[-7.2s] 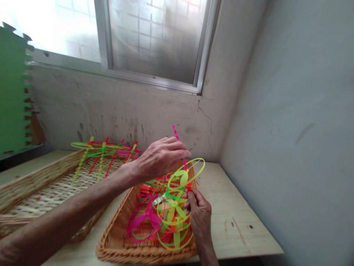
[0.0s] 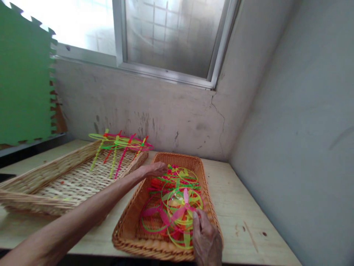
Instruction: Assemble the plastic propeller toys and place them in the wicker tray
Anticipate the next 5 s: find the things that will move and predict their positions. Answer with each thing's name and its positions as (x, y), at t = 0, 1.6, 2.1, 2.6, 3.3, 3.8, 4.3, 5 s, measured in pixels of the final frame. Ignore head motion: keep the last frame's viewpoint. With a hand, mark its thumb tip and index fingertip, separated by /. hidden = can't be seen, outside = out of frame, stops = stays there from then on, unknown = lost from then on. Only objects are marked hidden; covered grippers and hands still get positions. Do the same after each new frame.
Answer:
green spiral stick: hidden (157, 158) (206, 211) (208, 204) (207, 206) stops
left hand: (165, 172)/(161, 175) (140, 158)/(146, 159) (187, 226)/(191, 225) (162, 167)/(167, 169) (167, 165)/(166, 166) (168, 168)/(167, 169) (171, 168)/(171, 167) (171, 170)/(168, 171)
right hand: (197, 214)/(194, 212) (197, 214)/(193, 214) (208, 203)/(203, 202) (202, 211)/(199, 210) (204, 213)/(198, 216) stops

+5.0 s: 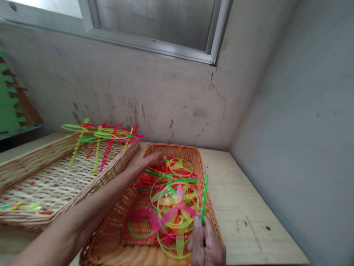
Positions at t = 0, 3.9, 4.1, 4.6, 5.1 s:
green spiral stick: (204, 208) (182, 245) (207, 232) (202, 224) (206, 225)
yellow ring propeller: (181, 168) (181, 168) (181, 168) (182, 168) (178, 150)
left hand: (165, 163)/(162, 164) (174, 184)/(174, 189) (168, 165)/(171, 167) (171, 171)/(175, 174) (165, 151)/(164, 154)
right hand: (199, 221)/(195, 217) (192, 246)/(175, 250) (206, 219)/(195, 229) (202, 214)/(196, 228) (200, 214)/(199, 208)

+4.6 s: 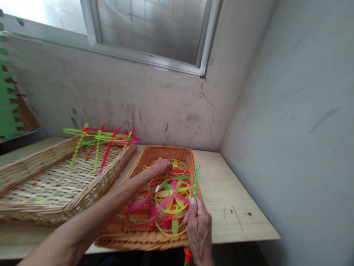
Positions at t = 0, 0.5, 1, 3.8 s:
green spiral stick: (193, 207) (196, 208) (197, 211) (178, 214)
yellow ring propeller: (177, 167) (172, 150) (171, 190) (166, 204)
left hand: (166, 170)/(170, 172) (161, 150)/(160, 153) (155, 183)/(155, 187) (163, 190)/(169, 187)
right hand: (193, 198)/(188, 212) (191, 198)/(191, 197) (191, 197)/(189, 208) unknown

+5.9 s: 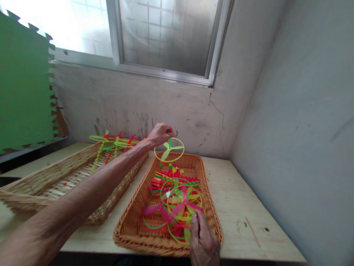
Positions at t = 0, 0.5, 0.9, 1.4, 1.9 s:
green spiral stick: (170, 151) (168, 151) (172, 151) (174, 157) (181, 168)
yellow ring propeller: (169, 149) (169, 151) (172, 154) (175, 161) (186, 171)
left hand: (171, 137)/(172, 139) (169, 135)/(169, 137) (171, 136)/(170, 137) (170, 139)/(169, 141) (166, 161)/(167, 163)
right hand: (196, 220)/(194, 210) (196, 221)/(195, 210) (197, 221)/(196, 211) (196, 220)/(195, 210) (189, 194)/(181, 200)

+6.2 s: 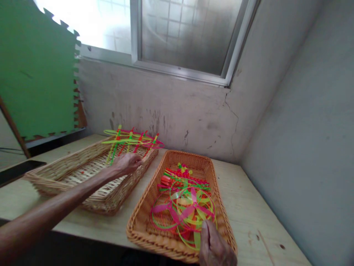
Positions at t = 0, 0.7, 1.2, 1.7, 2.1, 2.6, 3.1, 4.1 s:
orange spiral stick: hidden hidden hidden hidden hidden (184, 189) (189, 207) (208, 222)
right hand: (208, 226)/(205, 220) (208, 226)/(204, 221) (209, 227)/(204, 223) (208, 227)/(203, 221) (209, 226)/(203, 224) (209, 223)/(205, 220) (209, 223)/(206, 220) (214, 209)/(206, 206)

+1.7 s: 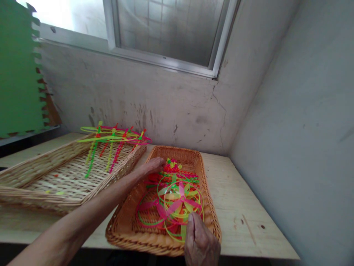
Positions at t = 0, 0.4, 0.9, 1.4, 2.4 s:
orange spiral stick: hidden hidden (169, 185) (173, 203) (193, 215)
left hand: (161, 168)/(162, 170) (154, 163)/(155, 166) (155, 200)/(154, 204) (160, 220)/(160, 222) (165, 239)/(165, 240)
right hand: (194, 220)/(190, 214) (195, 219)/(190, 217) (195, 216)/(192, 213) (195, 215)/(193, 212) (198, 202)/(192, 199)

